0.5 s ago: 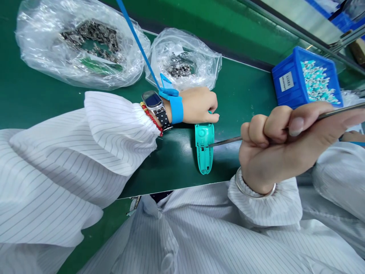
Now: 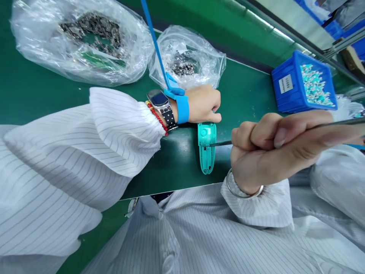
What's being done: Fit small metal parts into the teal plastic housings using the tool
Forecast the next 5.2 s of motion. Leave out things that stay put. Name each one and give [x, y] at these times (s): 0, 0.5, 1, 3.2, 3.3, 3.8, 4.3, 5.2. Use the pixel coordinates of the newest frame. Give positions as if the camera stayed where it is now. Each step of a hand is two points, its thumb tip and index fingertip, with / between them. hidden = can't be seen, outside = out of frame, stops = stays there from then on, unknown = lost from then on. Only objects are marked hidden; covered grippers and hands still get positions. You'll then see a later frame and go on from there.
thin metal rod tool: [279, 134] [282, 124] [265, 129] [291, 113] [285, 115] [193, 67] [201, 72] [231, 122]
teal plastic housing: [207, 146] [208, 145] [209, 146] hidden [290, 121] stops
teal plastic housing: hidden hidden hidden [26, 124] [126, 137] [193, 139] [189, 135] [204, 127]
left hand: [218, 115]/[208, 120] [219, 115]/[209, 119] [219, 117]/[209, 119] [56, 127]/[38, 79] [140, 140]/[143, 92] [211, 126]/[205, 108] [207, 113]/[200, 105] [210, 100]/[206, 107]

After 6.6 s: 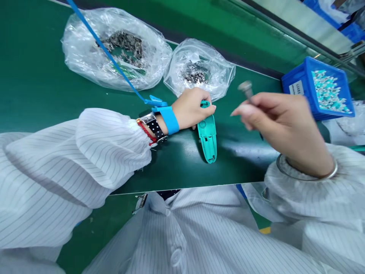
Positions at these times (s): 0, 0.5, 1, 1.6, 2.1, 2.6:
thin metal rod tool: [254, 110] [281, 157] [268, 158] [261, 158] [252, 158] [242, 158]

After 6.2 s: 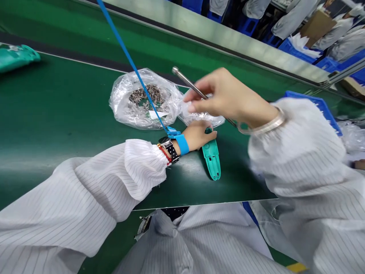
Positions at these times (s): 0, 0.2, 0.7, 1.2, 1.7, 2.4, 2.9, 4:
thin metal rod tool: [205, 98] [238, 147] [232, 150] [222, 153] [226, 146] [263, 137] [255, 139] [262, 138]
right hand: [185, 112]/[188, 110] [217, 150]/[215, 148] [214, 153]/[219, 160] [211, 154]/[215, 158] [218, 147]/[222, 152] [312, 118]/[258, 129] [269, 126]/[249, 140] [283, 130]/[257, 139]

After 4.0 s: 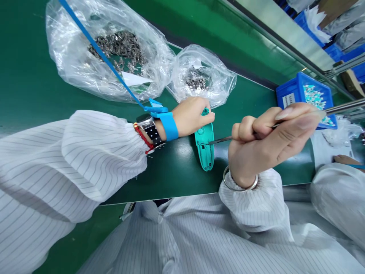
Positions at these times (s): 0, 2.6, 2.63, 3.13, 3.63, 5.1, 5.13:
thin metal rod tool: [279, 124] hidden hidden hidden [87, 82] [219, 129] [223, 122]
teal plastic housing: [205, 142] hidden hidden hidden hidden [322, 147] [322, 147]
teal plastic housing: hidden hidden hidden hidden outside [180, 163] [179, 163]
teal plastic housing: hidden hidden hidden outside [63, 142] [204, 154] [204, 151]

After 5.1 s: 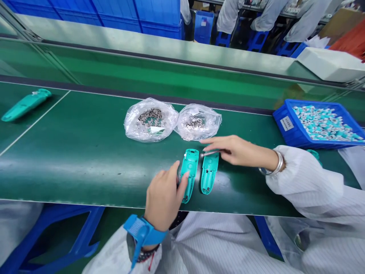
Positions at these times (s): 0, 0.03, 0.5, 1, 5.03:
thin metal rod tool: [217, 151] [218, 146] [213, 113] [266, 173] [198, 109]
teal plastic housing: [188, 174] [188, 174] [186, 177] [186, 177] [200, 155]
teal plastic housing: [209, 171] [209, 169] [209, 169] [210, 174] [326, 167]
left hand: [186, 171]/[179, 161] [185, 168]/[178, 160] [214, 151]/[209, 142] [225, 156]/[218, 148] [204, 136]/[201, 143]
right hand: [222, 149]/[202, 150] [221, 146]/[203, 146] [204, 112]/[206, 117] [269, 168]/[249, 190] [193, 115]/[195, 115]

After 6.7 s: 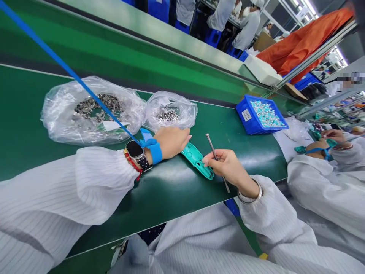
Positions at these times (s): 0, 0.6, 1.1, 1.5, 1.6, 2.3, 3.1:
thin metal rod tool: [218, 162] [217, 161] [218, 162] [221, 159] [222, 159] [221, 161] [118, 115]
teal plastic housing: [197, 159] [202, 161] [204, 165] [205, 162] [206, 162] [206, 161] [208, 173]
small metal contact: [203, 162] [206, 161] [208, 163] [210, 160] [211, 161] [210, 161] hidden
left hand: [190, 137]/[183, 138] [188, 137]/[188, 135] [192, 143]/[191, 151] [192, 144]/[191, 148] [192, 144]/[192, 147] [191, 144]/[191, 146] [198, 148]/[202, 143]
right hand: [202, 161]/[205, 163] [206, 160]/[210, 155] [207, 162]/[212, 158] [209, 158]/[215, 155] [210, 159]/[216, 156] [208, 161]/[214, 158] [127, 120]/[123, 124]

